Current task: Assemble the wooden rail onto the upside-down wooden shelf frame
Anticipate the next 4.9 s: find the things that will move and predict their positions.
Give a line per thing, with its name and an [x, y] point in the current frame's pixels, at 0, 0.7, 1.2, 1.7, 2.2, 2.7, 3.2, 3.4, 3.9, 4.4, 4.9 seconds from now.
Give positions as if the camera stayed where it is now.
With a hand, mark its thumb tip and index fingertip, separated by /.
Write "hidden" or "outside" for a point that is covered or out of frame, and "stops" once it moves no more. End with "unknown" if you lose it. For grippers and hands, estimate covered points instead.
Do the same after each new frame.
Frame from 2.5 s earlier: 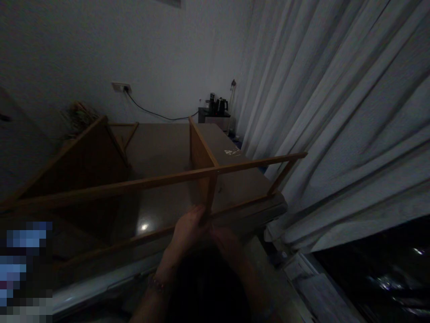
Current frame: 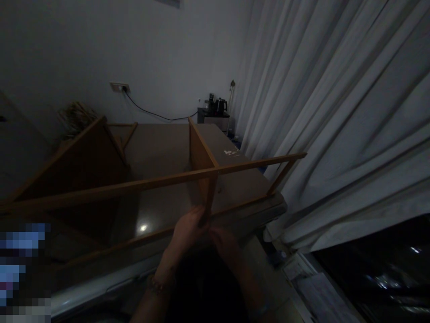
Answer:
right hand: [213, 235]/[207, 231] [215, 234]/[209, 231] [215, 235]/[212, 234] [217, 231]/[215, 228] [217, 231]/[210, 225] [210, 235]/[209, 237] [213, 237]/[209, 235] [209, 238]/[207, 238] [210, 232]/[205, 236] [213, 230]/[208, 229] [212, 230]/[212, 233]

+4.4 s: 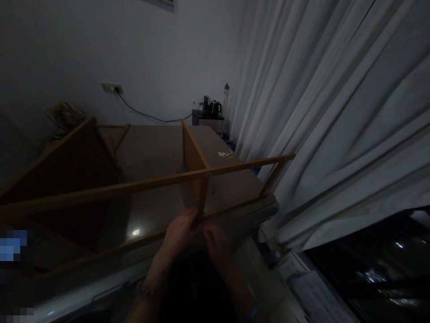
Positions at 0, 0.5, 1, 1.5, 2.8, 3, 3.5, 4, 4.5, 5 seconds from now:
right hand: [207, 232]/[201, 231] [205, 232]/[205, 234] [206, 235]/[202, 231] [211, 236]/[204, 231] [211, 231]/[209, 235] [210, 232]/[208, 236] [209, 231]/[205, 239] [208, 230]/[207, 234] [208, 241]/[204, 234] [206, 236]/[201, 237]

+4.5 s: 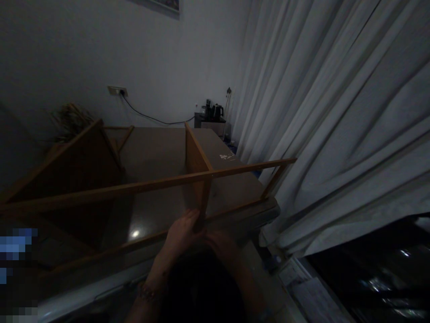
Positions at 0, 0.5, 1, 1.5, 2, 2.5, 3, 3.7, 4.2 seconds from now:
right hand: [209, 243]/[204, 236] [206, 238]/[201, 239] [213, 230]/[210, 233] [209, 232]/[206, 233] [208, 236]/[210, 236] [210, 236]/[208, 238] [210, 233]/[208, 239] [210, 233]/[207, 229] [209, 237]/[203, 235]

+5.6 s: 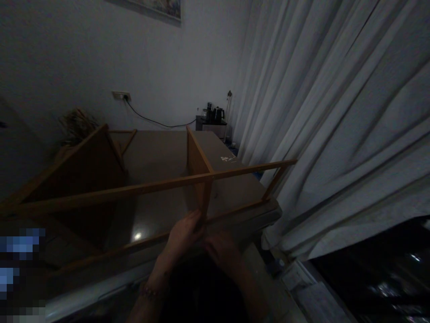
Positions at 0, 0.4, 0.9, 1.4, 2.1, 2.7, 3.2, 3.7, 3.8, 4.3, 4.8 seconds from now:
right hand: [206, 244]/[204, 243] [206, 243]/[203, 243] [208, 237]/[203, 233] [209, 236]/[205, 235] [213, 233]/[208, 233] [209, 237]/[209, 233] [209, 238]/[208, 239] [210, 234]/[209, 242] [210, 234]/[209, 241] [210, 233]/[211, 241] [211, 232]/[207, 243]

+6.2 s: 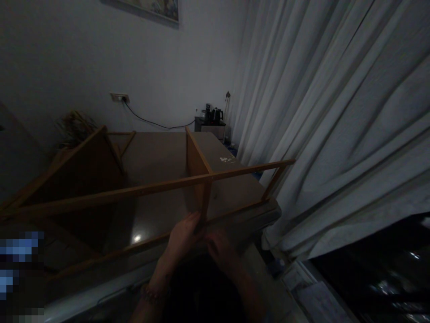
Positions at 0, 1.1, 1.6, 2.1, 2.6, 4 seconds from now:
right hand: [209, 243]/[203, 239] [207, 235]/[207, 239] [212, 231]/[211, 241] [212, 232]/[211, 228] [211, 243]/[204, 238] [212, 232]/[210, 226]

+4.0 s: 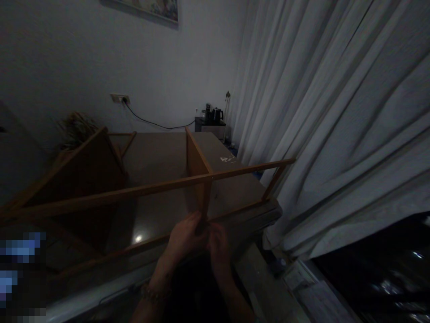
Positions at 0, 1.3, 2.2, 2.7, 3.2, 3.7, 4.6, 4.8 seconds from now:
right hand: [213, 232]/[210, 226] [215, 234]/[210, 234] [212, 239]/[208, 239] [213, 234]/[208, 240] [210, 235]/[208, 236] [207, 240]/[204, 239] [209, 238]/[202, 233] [213, 234]/[207, 230]

